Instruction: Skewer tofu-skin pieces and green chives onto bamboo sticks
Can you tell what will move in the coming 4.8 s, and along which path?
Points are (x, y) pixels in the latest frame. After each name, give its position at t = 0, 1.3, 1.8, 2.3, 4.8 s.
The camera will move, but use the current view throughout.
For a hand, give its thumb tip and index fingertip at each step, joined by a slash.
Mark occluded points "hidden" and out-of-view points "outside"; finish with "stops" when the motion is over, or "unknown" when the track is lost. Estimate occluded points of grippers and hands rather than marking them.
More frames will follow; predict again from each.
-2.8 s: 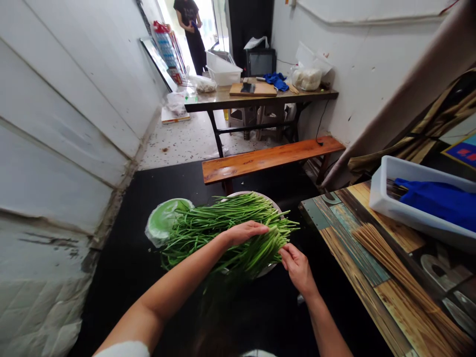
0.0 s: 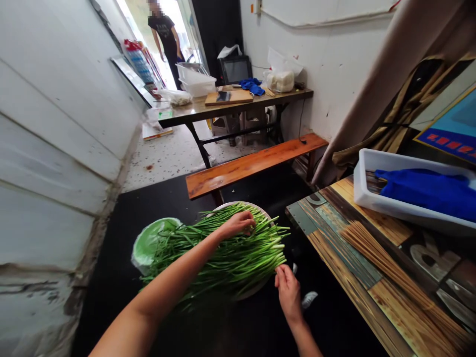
first bamboo skewer of green chives: (249, 266) (246, 263) (246, 263) (249, 260) outside
left hand: (255, 221)/(256, 222) (260, 229)/(261, 233) (261, 231)/(263, 236) (264, 238)/(260, 243) outside

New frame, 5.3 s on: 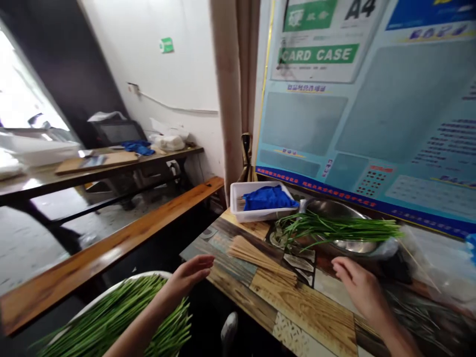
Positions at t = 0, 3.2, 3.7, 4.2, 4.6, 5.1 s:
second bamboo skewer of green chives: hidden outside (165, 348) (168, 333) (143, 325) (146, 324)
left hand: (213, 268)/(215, 259) (162, 345)/(167, 353) (130, 301)/(132, 291) (123, 293)/(132, 291) (129, 315)/(141, 314) (133, 310)/(144, 314)

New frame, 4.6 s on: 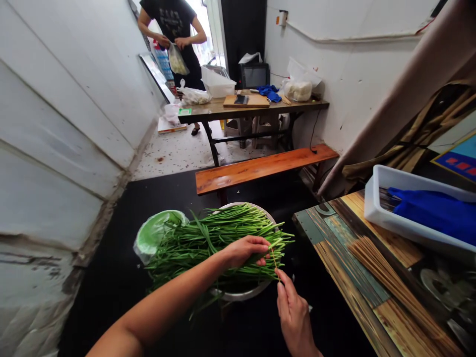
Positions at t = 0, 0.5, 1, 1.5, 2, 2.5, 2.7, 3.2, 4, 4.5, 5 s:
left hand: (270, 249)/(272, 251) (272, 247)/(274, 253) (275, 262)/(275, 268) (246, 223)/(248, 221) (267, 233)/(266, 237) (268, 236)/(268, 242) (268, 240)/(268, 246) (270, 233)/(271, 233) (275, 237)/(275, 242) (274, 253)/(274, 256) (256, 227)/(255, 227)
right hand: (282, 286)/(275, 269) (283, 285)/(276, 269) (282, 283)/(272, 282) (277, 278)/(270, 284) (277, 271)/(269, 276) (275, 268)/(267, 272) (275, 269)/(267, 274) (275, 273)/(269, 282) (281, 265)/(274, 273) (277, 263)/(271, 270) (278, 269)/(273, 278)

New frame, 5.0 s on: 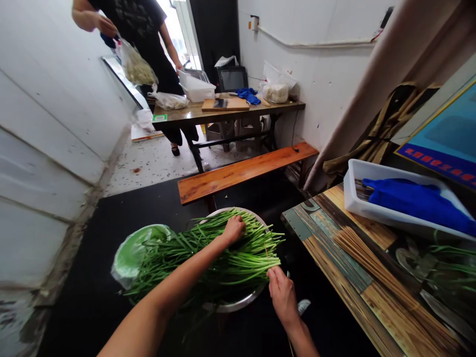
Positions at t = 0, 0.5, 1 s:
left hand: (246, 230)/(245, 231) (263, 236)/(261, 240) (263, 246)/(262, 250)
right hand: (271, 270)/(267, 281) (269, 263)/(264, 272) (268, 261)/(264, 270)

